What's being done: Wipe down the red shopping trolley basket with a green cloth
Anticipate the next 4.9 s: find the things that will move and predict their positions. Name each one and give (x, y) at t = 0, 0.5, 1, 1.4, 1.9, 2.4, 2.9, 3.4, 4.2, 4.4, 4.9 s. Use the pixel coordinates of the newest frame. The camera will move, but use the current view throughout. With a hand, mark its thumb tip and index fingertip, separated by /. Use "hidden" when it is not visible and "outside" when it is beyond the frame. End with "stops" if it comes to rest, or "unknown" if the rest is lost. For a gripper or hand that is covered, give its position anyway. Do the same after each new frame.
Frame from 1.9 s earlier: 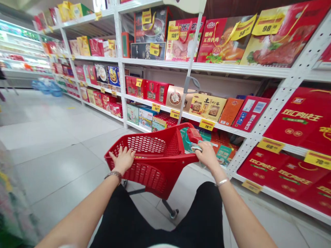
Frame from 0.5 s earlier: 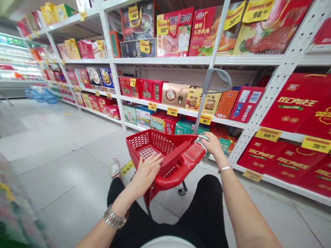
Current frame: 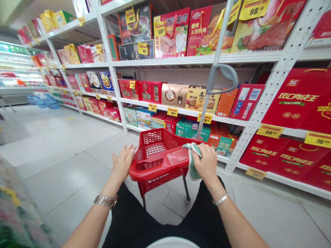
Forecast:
red shopping trolley: (161, 157) (161, 152) (163, 154) (163, 154) (156, 158) (153, 158) (161, 157) (161, 156) (156, 161) (157, 161) (158, 162)
green cloth: (194, 160) (158, 186) (161, 153) (150, 165) (184, 159) (187, 166) (190, 175) (186, 165) (168, 170) (179, 169) (190, 166)
left hand: (117, 151)/(123, 148) (138, 154)/(144, 145) (141, 159)/(137, 147) (124, 157)/(126, 148) (104, 153)/(109, 147) (106, 155)/(106, 144) (135, 150)/(130, 146) (140, 152)/(134, 149) (138, 161)/(134, 153) (138, 164)/(136, 156) (141, 157)/(135, 149)
right hand: (178, 151)/(177, 150) (141, 187)/(134, 185) (150, 151)/(150, 141) (133, 169)/(134, 155) (171, 158)/(168, 155) (177, 165)/(171, 161) (182, 177)/(175, 170) (176, 167)/(171, 160) (159, 167)/(153, 160) (170, 165)/(163, 158) (177, 161)/(172, 155)

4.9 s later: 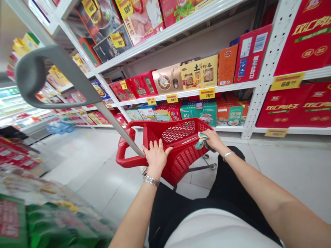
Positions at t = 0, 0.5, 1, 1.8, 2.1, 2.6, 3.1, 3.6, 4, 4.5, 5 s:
green cloth: (203, 141) (174, 155) (185, 149) (179, 150) (176, 157) (182, 153) (194, 146) (211, 134) (179, 150) (196, 139) (194, 136)
left hand: (153, 146)/(145, 140) (149, 145)/(146, 143) (148, 146)/(144, 144) (150, 147)/(146, 146) (148, 150)/(143, 149) (150, 152)/(146, 148) stops
right hand: (189, 139)/(182, 136) (152, 154)/(150, 149) (171, 147)/(167, 143) (166, 150)/(161, 144) (151, 157)/(152, 154) (166, 153)/(165, 148) (180, 147)/(176, 142) (197, 138)/(188, 131) (161, 157)/(149, 150) (185, 145)/(177, 140) (185, 144)/(175, 137)

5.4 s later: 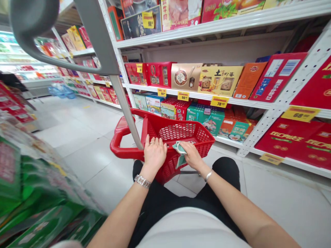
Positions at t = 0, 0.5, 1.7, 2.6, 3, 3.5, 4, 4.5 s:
green cloth: (180, 153) (207, 143) (176, 170) (186, 163) (183, 157) (157, 167) (178, 170) (169, 171)
left hand: (150, 144)/(147, 140) (150, 144)/(148, 141) (150, 146)/(153, 144) (157, 156)/(160, 153) (139, 157)/(137, 145) (135, 156)/(134, 147) (135, 158)/(134, 148) (129, 154)/(131, 144)
right hand: (169, 153)/(160, 144) (196, 147)/(189, 140) (170, 173)/(157, 161) (178, 167)/(167, 164) (174, 158)/(165, 148) (145, 181)/(138, 168) (169, 175)/(163, 171) (163, 175)/(157, 172)

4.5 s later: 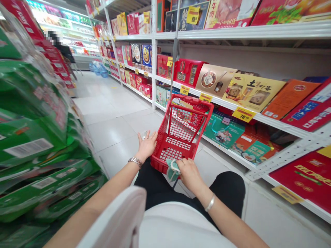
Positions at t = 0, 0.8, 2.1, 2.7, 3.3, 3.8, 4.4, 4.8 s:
red shopping trolley: (180, 138) (182, 143) (197, 143) (194, 147) (201, 143) (197, 143) (189, 145) (188, 140)
green cloth: (173, 170) (192, 156) (171, 148) (216, 154) (180, 152) (179, 153) (239, 149) (222, 146)
left hand: (140, 142)/(144, 134) (150, 150)/(151, 144) (150, 142)/(151, 143) (142, 142)/(145, 142) (148, 144)/(150, 144) (142, 144)/(146, 144) (137, 142)/(142, 142) (147, 131)/(147, 129)
right hand: (166, 172)/(161, 167) (181, 155)/(177, 149) (164, 149)/(157, 144) (213, 157)/(201, 150) (173, 152)/(167, 148) (170, 152)/(165, 149) (222, 149)/(223, 146) (207, 146)/(208, 143)

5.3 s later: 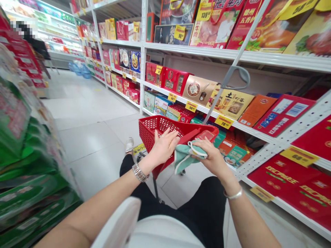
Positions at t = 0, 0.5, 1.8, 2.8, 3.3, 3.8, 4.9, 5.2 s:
red shopping trolley: (173, 140) (171, 135) (170, 146) (182, 156) (173, 158) (169, 152) (164, 147) (166, 146)
green cloth: (186, 156) (200, 130) (196, 169) (176, 165) (183, 165) (205, 163) (186, 157) (199, 159)
left hand: (162, 139)/(165, 134) (168, 139)/(165, 140) (113, 123)/(117, 122) (144, 155)/(148, 149) (124, 136)/(129, 136) (121, 127)/(125, 130) (116, 119)/(122, 120) (118, 115)/(121, 114)
right hand: (176, 154)/(174, 147) (187, 130)/(188, 128) (182, 169)/(182, 160) (154, 167)/(160, 149) (167, 165)/(167, 154) (191, 159)/(190, 156) (171, 155)/(171, 151) (183, 157)/(182, 155)

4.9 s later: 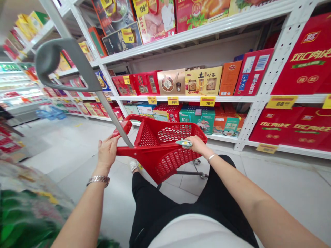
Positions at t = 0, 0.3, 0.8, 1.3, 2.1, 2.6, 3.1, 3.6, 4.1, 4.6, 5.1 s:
red shopping trolley: (160, 145) (162, 143) (160, 141) (158, 143) (157, 143) (157, 145) (158, 147) (162, 144) (167, 147) (167, 144) (165, 149)
green cloth: (184, 143) (196, 140) (183, 154) (164, 183) (163, 179) (178, 170) (168, 179) (159, 189) (190, 134) (182, 144) (165, 160)
left hand: (101, 141)/(109, 139) (102, 137)/(105, 133) (147, 151)/(146, 143) (142, 159)/(144, 153) (139, 161)/(139, 156) (138, 162)/(138, 156) (129, 160)/(130, 152) (138, 163)/(137, 158) (135, 166)/(135, 162) (127, 158)/(129, 156) (139, 156)/(138, 153)
right hand: (171, 148)/(169, 144) (182, 145)/(181, 144) (172, 160)/(170, 155) (151, 189)/(147, 182) (154, 182)/(148, 178) (165, 173)/(163, 173) (159, 183)/(153, 180) (147, 184)/(140, 186) (181, 133)/(173, 134) (174, 144)/(170, 145) (157, 157)/(151, 156)

